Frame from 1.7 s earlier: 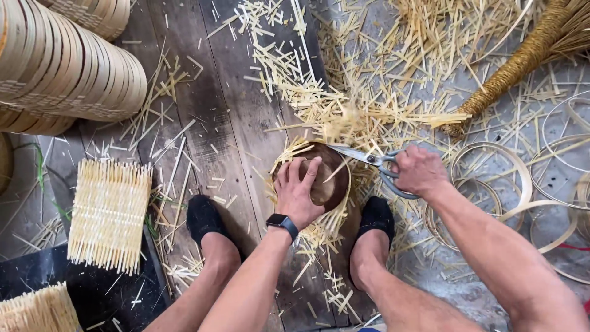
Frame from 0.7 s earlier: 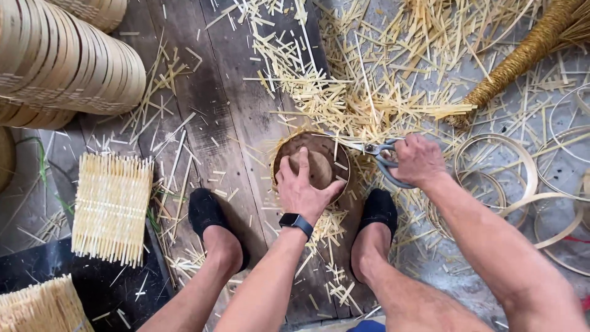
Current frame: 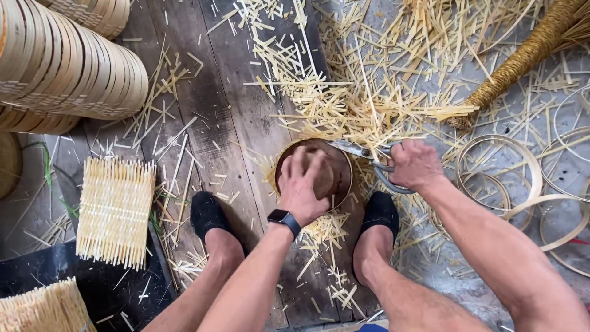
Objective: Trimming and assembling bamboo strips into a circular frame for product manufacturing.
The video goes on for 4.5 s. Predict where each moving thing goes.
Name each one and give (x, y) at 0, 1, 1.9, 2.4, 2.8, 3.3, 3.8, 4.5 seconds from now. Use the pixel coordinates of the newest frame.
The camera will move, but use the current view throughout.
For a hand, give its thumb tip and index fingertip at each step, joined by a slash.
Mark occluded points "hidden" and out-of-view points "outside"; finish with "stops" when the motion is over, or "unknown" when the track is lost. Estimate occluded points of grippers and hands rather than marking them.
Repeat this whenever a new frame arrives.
large metal scissors: (371, 154) (372, 156) (383, 148) (404, 127) (415, 123) stops
round dark wooden mold: (315, 174) (310, 177) (312, 174) (320, 178) (327, 176) (323, 182) (325, 185) (331, 179)
round woven bamboo tray: (314, 175) (310, 178) (312, 175) (318, 178) (327, 174) (323, 181) (325, 186) (318, 168)
left hand: (327, 200)/(322, 153) (335, 192)/(306, 148) (327, 205)/(329, 156) (323, 168)/(316, 139) (340, 137)/(330, 136) (281, 151)/(279, 159) (289, 180)/(289, 180) (304, 186)/(302, 172)
right hand: (395, 161)/(403, 156) (380, 167)/(401, 151) (396, 163)/(412, 154) (405, 155)/(429, 144) (357, 161)/(361, 160) (359, 181)/(366, 185) (361, 188)/(362, 186) (344, 192)/(361, 158)

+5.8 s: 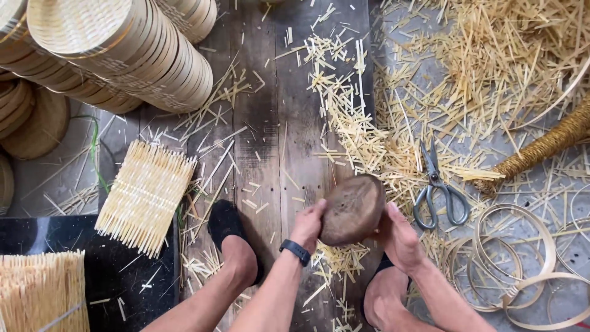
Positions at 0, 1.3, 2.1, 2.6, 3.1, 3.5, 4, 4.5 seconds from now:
round dark wooden mold: (352, 210) (331, 201) hidden hidden hidden hidden hidden hidden
woven bamboo mat: (146, 197) (164, 166) (330, 200) stops
thin bamboo hoop: (513, 243) (513, 243) (513, 243) (534, 252) (427, 195) (369, 226) (349, 209) (348, 195)
left hand: (323, 201)/(328, 205) (185, 176)/(187, 172) (292, 202)/(290, 197) (276, 192)/(260, 178) (346, 161)/(365, 167) (324, 175)/(317, 200) (292, 170)/(296, 192) (290, 173)/(301, 171)
right hand: (393, 206)/(365, 202) (371, 205)/(373, 201) (363, 206)/(368, 199) (498, 263)/(505, 261) (505, 231)/(492, 229) (418, 188)/(418, 220) (415, 177)/(396, 196) (405, 198)/(401, 189)

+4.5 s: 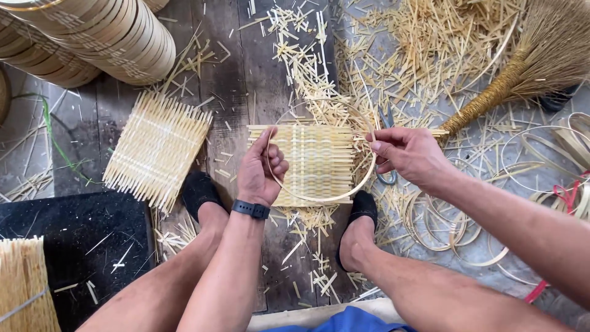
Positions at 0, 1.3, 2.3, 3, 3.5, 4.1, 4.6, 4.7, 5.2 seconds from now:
thin bamboo hoop: (322, 149) (306, 171) (305, 169) (310, 161) stops
left hand: (264, 133)/(275, 131) (270, 168)/(264, 166) (303, 127)/(299, 129) (310, 124)/(310, 123) (309, 125)/(309, 121) (306, 126)/(306, 121) (304, 129)/(305, 126) (305, 127)/(306, 125) (303, 129)/(304, 121)
right hand: (373, 145)/(368, 140) (339, 164)/(344, 161) (312, 202)/(312, 195) (305, 194)/(302, 202) (308, 195)/(302, 206) (309, 195)/(304, 207) (304, 198)/(302, 212) (300, 198)/(301, 204) (313, 195)/(314, 211)

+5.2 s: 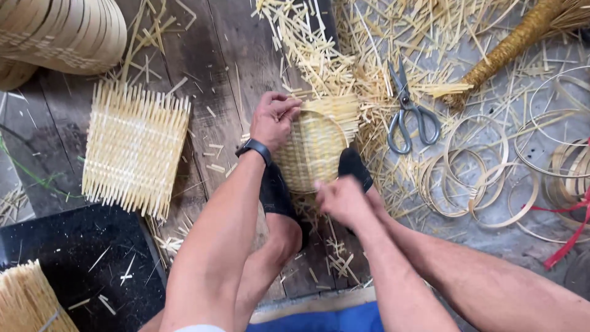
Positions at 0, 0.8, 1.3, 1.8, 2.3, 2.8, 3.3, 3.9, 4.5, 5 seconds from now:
large metal scissors: (406, 100) (406, 100) (406, 100) (423, 102) (457, 118) (419, 134) (384, 130) (394, 122) (380, 115) (381, 123)
round dark wooden mold: hidden hidden (305, 132) (325, 127) (323, 152) (315, 145) (321, 142) (321, 148) (325, 144) (327, 149)
woven bamboo mat: (306, 146) (296, 152) (306, 134) (325, 128) (323, 154) (315, 146) (320, 142) (320, 148) (325, 145) (327, 149)
thin bamboo hoop: (308, 151) (296, 153) (306, 132) (325, 127) (323, 153) (315, 145) (320, 142) (321, 148) (325, 144) (327, 149)
left hand: (295, 114)/(294, 103) (297, 140)/(286, 113) (320, 179)/(312, 159) (339, 144)/(331, 97) (334, 174)/(340, 130) (328, 168)/(325, 124) (343, 157)/(309, 116) (333, 170)/(326, 119) (340, 167)/(325, 118) (335, 181)/(342, 126)
right hand: (316, 186)/(320, 202) (391, 73)/(385, 70) (404, 144)/(415, 129) (398, 149)/(400, 141) (392, 156)/(399, 153) (377, 161)/(389, 163) (388, 146)/(397, 138) (381, 139)/(403, 124) (378, 136)/(393, 119) (384, 135)/(393, 128)

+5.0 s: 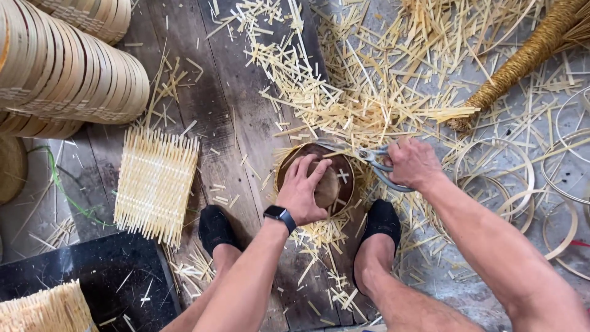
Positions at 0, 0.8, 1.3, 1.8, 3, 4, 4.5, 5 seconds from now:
large metal scissors: (369, 156) (367, 153) (353, 160) (360, 154) (388, 147) (398, 133) stops
left hand: (326, 212)/(331, 158) (328, 198)/(307, 152) (317, 205)/(316, 159) (325, 196)/(301, 154) (315, 207)/(322, 161) (288, 144)/(286, 146) (287, 178)/(283, 178) (304, 210)/(306, 208)
right hand: (388, 162)/(399, 155) (386, 167)/(394, 155) (363, 175)/(385, 152) (367, 167)/(389, 153) (399, 162)/(414, 164) (356, 187)/(367, 187) (357, 185)/(361, 187) (349, 200)/(349, 203)

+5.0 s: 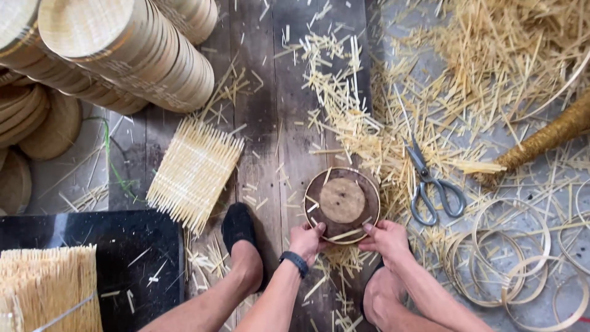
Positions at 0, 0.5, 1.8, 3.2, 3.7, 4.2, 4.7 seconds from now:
round dark wooden mold: (342, 204) (361, 201) (374, 214) hidden hidden hidden hidden
woven bamboo mat: (342, 206) (355, 189) outside hidden hidden hidden hidden
thin bamboo hoop: (342, 206) (355, 189) outside hidden hidden hidden hidden
woven bamboo mat: (195, 174) (195, 174) (195, 174) (321, 192) (324, 193) (325, 193) (334, 198)
thin bamboo hoop: (511, 238) (511, 238) (511, 238) (511, 238) (511, 238) (527, 241) (467, 174)
left hand: (322, 224)/(324, 224) (340, 196)/(339, 183) (312, 142)/(312, 140) (309, 227)/(318, 222) (289, 198)/(284, 194) (294, 198)/(289, 190) (338, 168)/(350, 175)
right hand: (367, 224)/(366, 227) (349, 216)/(369, 197) (391, 226)/(392, 198) (392, 178)/(361, 184) (359, 201)/(365, 188) (477, 242)/(504, 240) (528, 235)/(519, 230)

